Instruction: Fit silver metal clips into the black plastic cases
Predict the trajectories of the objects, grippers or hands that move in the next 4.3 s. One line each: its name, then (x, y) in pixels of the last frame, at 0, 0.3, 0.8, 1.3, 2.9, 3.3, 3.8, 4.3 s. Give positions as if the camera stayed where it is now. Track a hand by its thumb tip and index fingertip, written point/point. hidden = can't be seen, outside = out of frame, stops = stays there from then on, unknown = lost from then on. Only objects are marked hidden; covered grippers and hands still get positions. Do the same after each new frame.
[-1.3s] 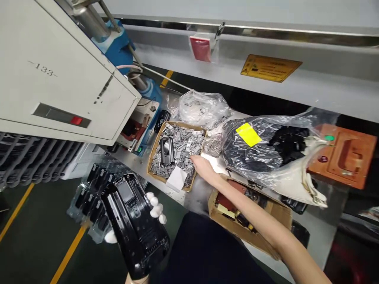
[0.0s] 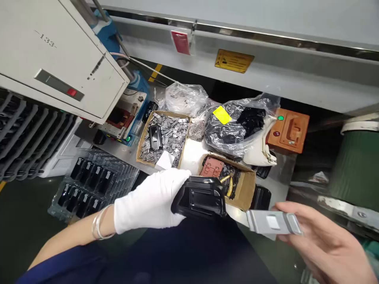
black plastic case: (200, 199) (221, 237) (236, 228) (265, 255) hidden outside outside outside
silver metal clip: hidden (289, 273) (271, 280) outside hidden outside outside outside
left hand: (184, 203)/(191, 194) (193, 234)/(207, 226) (209, 231)/(224, 217) (226, 248)/(242, 224) unknown

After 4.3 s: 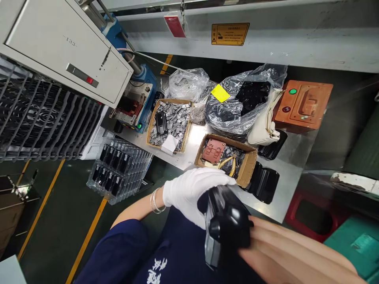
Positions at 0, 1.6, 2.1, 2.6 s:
black plastic case: (226, 221) (248, 201) (239, 195) (222, 174)
silver metal clip: (210, 241) (292, 199) (276, 191) (246, 185)
left hand: (221, 228)/(235, 184) (202, 232)/(200, 218) (166, 209)/(202, 194) (190, 172)/(179, 142)
right hand: (248, 253)/(225, 232) (300, 196)/(282, 185) (279, 183)/(285, 193) (251, 182)/(248, 181)

